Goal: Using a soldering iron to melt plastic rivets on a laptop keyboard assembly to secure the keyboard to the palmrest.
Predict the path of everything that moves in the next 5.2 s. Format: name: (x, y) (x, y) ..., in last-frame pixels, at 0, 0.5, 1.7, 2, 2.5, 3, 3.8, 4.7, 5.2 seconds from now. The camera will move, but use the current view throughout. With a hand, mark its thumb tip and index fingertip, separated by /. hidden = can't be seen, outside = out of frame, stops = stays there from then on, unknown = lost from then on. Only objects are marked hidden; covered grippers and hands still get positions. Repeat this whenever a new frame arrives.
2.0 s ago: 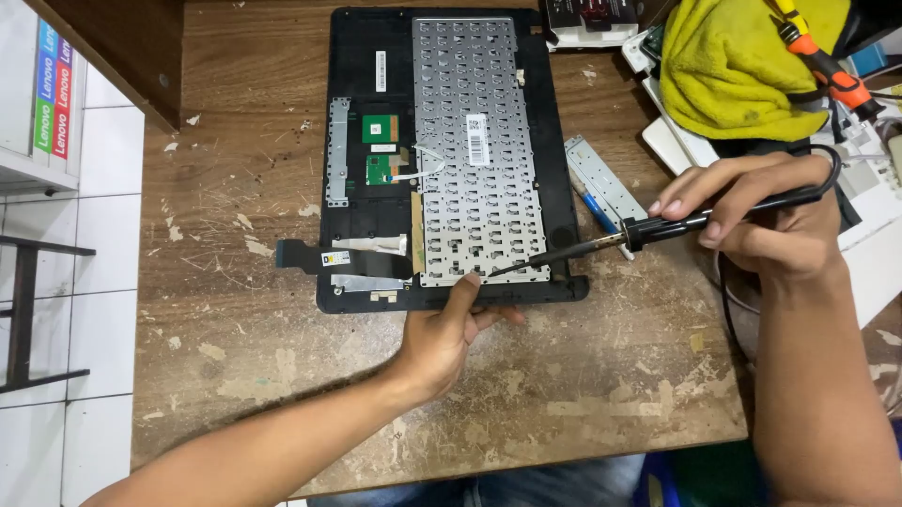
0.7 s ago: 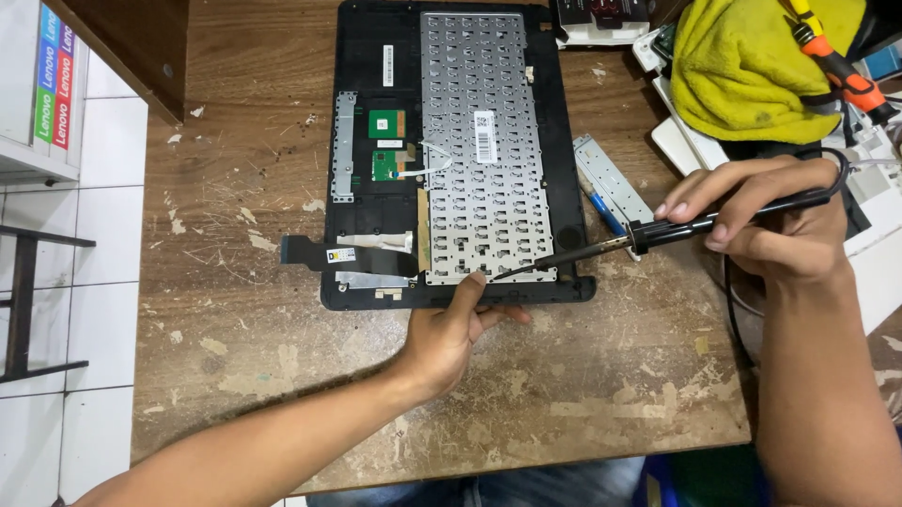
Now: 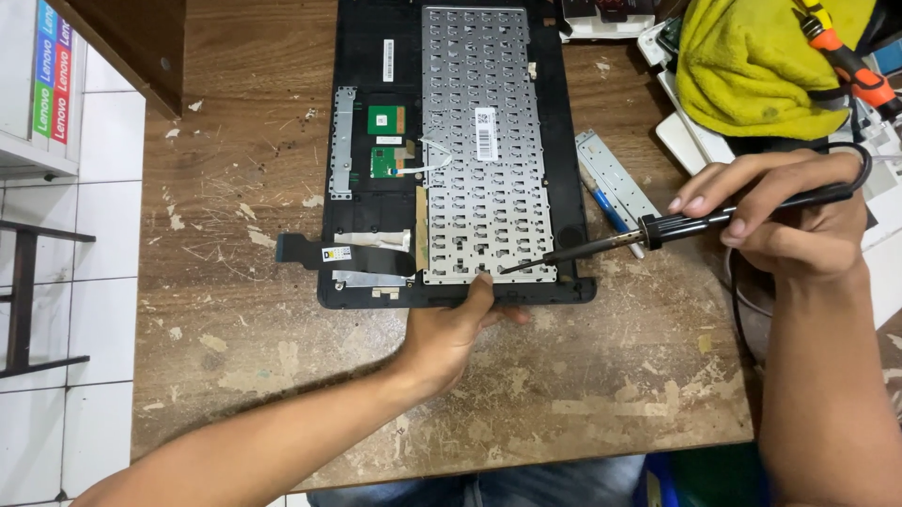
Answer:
black soldering iron: (671, 227) (673, 229) (732, 191) (596, 284) (446, 368) (406, 373) (469, 361) (483, 355) (754, 165)
black laptop palmrest with keyboard: (451, 151) (451, 151) (441, 169) (446, 163) (414, 186) (409, 182) (433, 169) (428, 167) (456, 164)
left hand: (486, 276)/(498, 333) (485, 276)/(459, 343) (492, 315)/(517, 313) (510, 319)/(534, 326) (496, 366)/(501, 346) (493, 344)/(497, 350) (519, 350)/(523, 314) (542, 354)/(498, 312) (434, 284)/(471, 259)
right hand: (733, 242)/(729, 238) (736, 240)/(732, 237) (758, 161)/(753, 169) (666, 283)/(670, 256) (475, 363)/(493, 343) (426, 354)/(440, 346) (505, 355)/(527, 354) (525, 346)/(538, 345) (846, 149)/(808, 158)

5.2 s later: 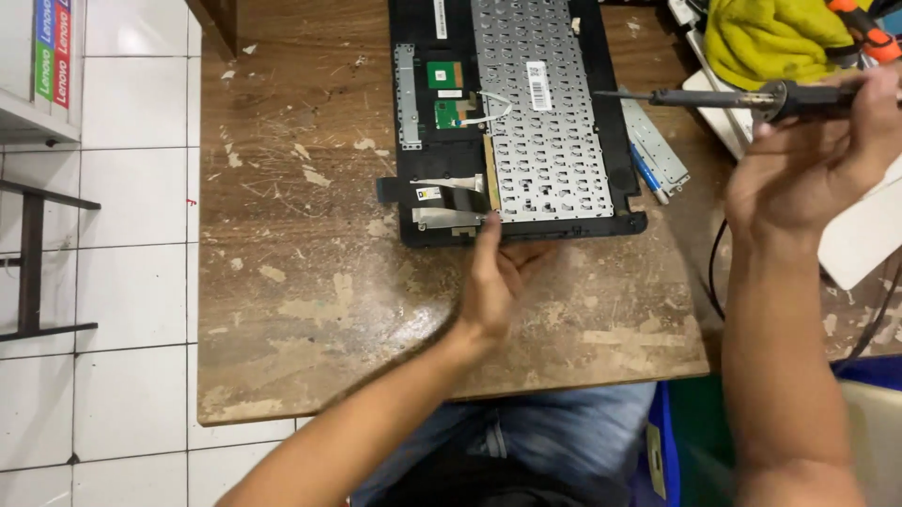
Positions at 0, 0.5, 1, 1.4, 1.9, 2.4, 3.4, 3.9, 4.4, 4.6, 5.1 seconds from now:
black soldering iron: (789, 100) (725, 133) (714, 153) (698, 161) (694, 162) (684, 163) (683, 145) (684, 145) (680, 147) (676, 148) (672, 150)
black laptop palmrest with keyboard: (507, 107) (527, 92) (521, 91) (515, 91) (512, 93) (514, 92) (515, 87) (525, 87) stops
left hand: (487, 216)/(511, 204) (508, 203)/(517, 264) (504, 208)/(522, 269) (500, 204)/(545, 250) (509, 207)/(549, 253) (506, 206)/(548, 260) (495, 214)/(494, 273) (497, 197)/(533, 241) (508, 199)/(524, 232) stops
right hand: (876, 78)/(838, 92) (809, 98)/(814, 76) (805, 125)/(780, 110) (792, 139)/(785, 108) (785, 139)/(785, 104) (760, 138)/(772, 111) (737, 123)/(746, 103) (739, 118)/(750, 103) (730, 125)/(746, 110) (727, 126)/(743, 114) (725, 126)/(738, 117)

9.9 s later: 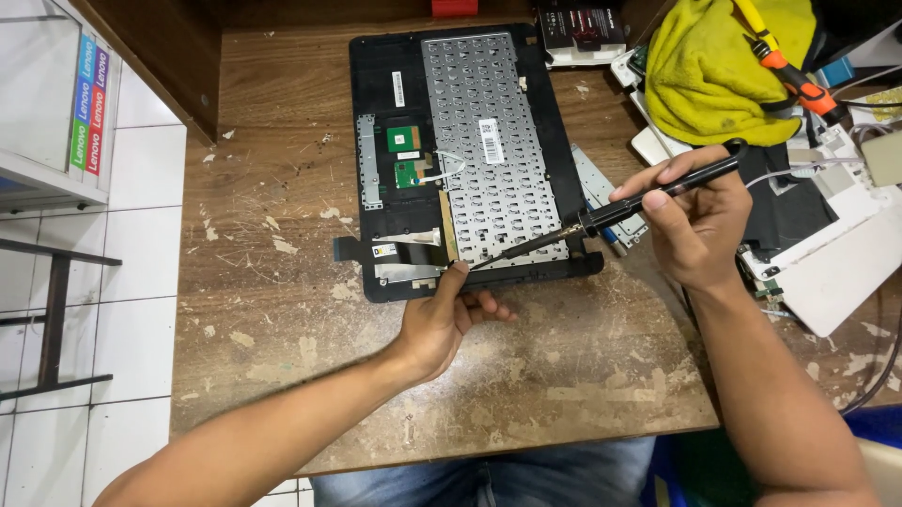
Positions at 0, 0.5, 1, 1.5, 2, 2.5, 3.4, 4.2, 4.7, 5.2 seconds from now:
black soldering iron: (606, 215) (622, 208) (642, 202) (657, 187) (653, 186) (602, 167) (399, 147) (397, 147) (484, 133) (714, 246)
black laptop palmrest with keyboard: (465, 161) (463, 161) (463, 165) (459, 161) (443, 208) (456, 215) stops
left hand: (460, 265)/(486, 300) (462, 268)/(479, 296) (460, 270)/(477, 309) (469, 273)/(478, 310) (438, 361)/(447, 375) (463, 420)/(486, 381) (387, 412)/(400, 414) (400, 405)/(413, 402) (423, 393)/(432, 384) (543, 382)/(536, 343)
right hand: (647, 194)/(661, 184) (671, 184)/(681, 174) (689, 173)/(699, 160) (701, 162)/(711, 148) (692, 159)/(699, 146) (661, 141)/(672, 126) (423, 118)/(431, 113) (422, 119)/(428, 113) (522, 107)/(538, 95) (771, 226)/(782, 213)

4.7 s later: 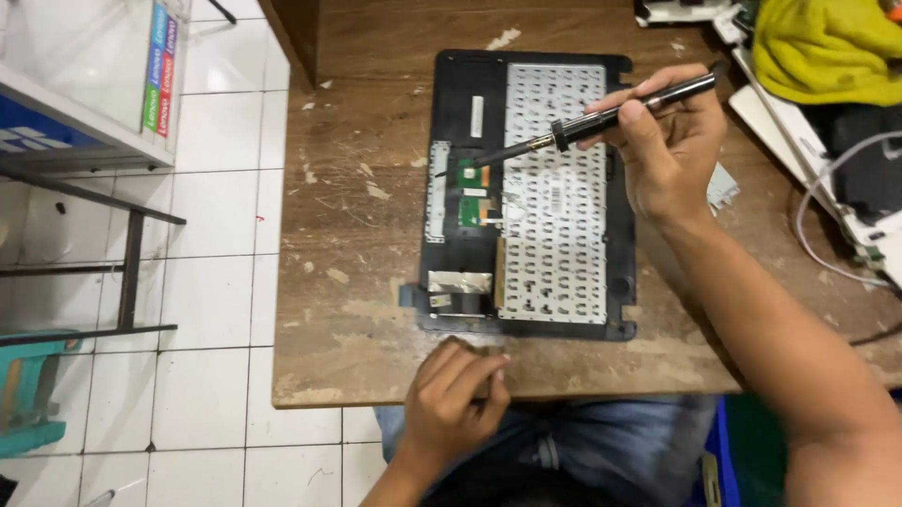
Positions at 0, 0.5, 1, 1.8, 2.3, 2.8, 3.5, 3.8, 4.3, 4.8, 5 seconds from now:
black soldering iron: (581, 127) (799, 255) (798, 300) (782, 330) (777, 336) (767, 334) (765, 330) (769, 330) (768, 332) stops
left hand: (498, 369)/(505, 362) (608, 371)/(606, 334) (615, 372)/(612, 321) (613, 346)/(621, 304) (618, 344)/(619, 305) (622, 344)/(619, 305) (622, 343)/(624, 306) (622, 344)/(627, 311) stops
right hand: (626, 104)/(643, 92) (867, 241)/(881, 229) (873, 303)/(883, 295) (839, 348)/(860, 345) (830, 351)/(852, 349) (818, 348)/(843, 346) (820, 351)/(841, 346) (828, 349)/(835, 340) stops

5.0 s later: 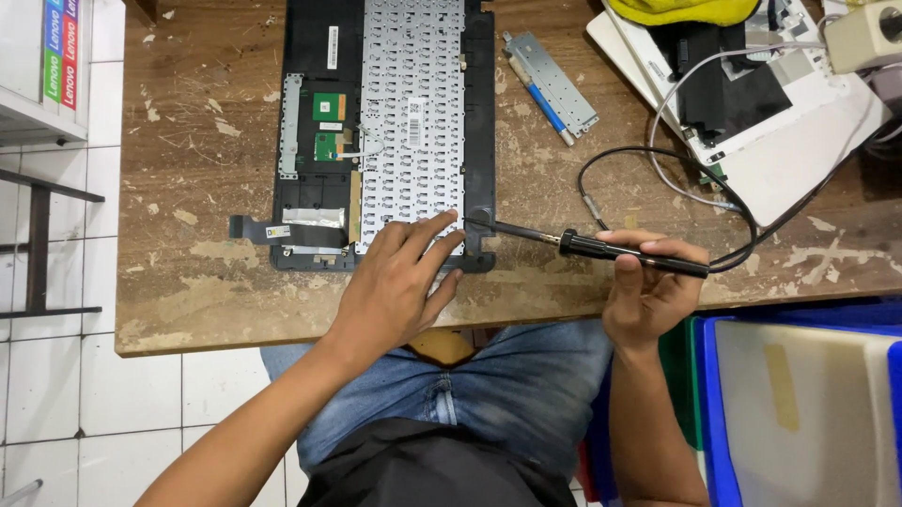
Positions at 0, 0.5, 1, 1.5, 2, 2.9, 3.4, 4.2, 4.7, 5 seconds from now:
black soldering iron: (586, 246) (585, 246) (587, 247) (587, 245) (589, 236) (592, 230) (604, 234) (644, 214) (590, 37) outside
left hand: (458, 270)/(465, 235) (459, 269)/(465, 233) (459, 268)/(465, 233) (460, 268)/(465, 232) (459, 268)/(465, 233) (458, 269)/(464, 231) (457, 266)/(457, 232) (467, 275)/(459, 235) (492, 280)/(485, 237) (482, 265)/(470, 248)
right hand: (629, 257)/(648, 252) (629, 257)/(647, 250) (631, 255)/(650, 252) (633, 251)/(651, 250) (630, 230)/(650, 236) (637, 219)/(657, 228) (653, 227)/(667, 237) (707, 216)/(725, 210) (658, 22)/(656, 1) outside

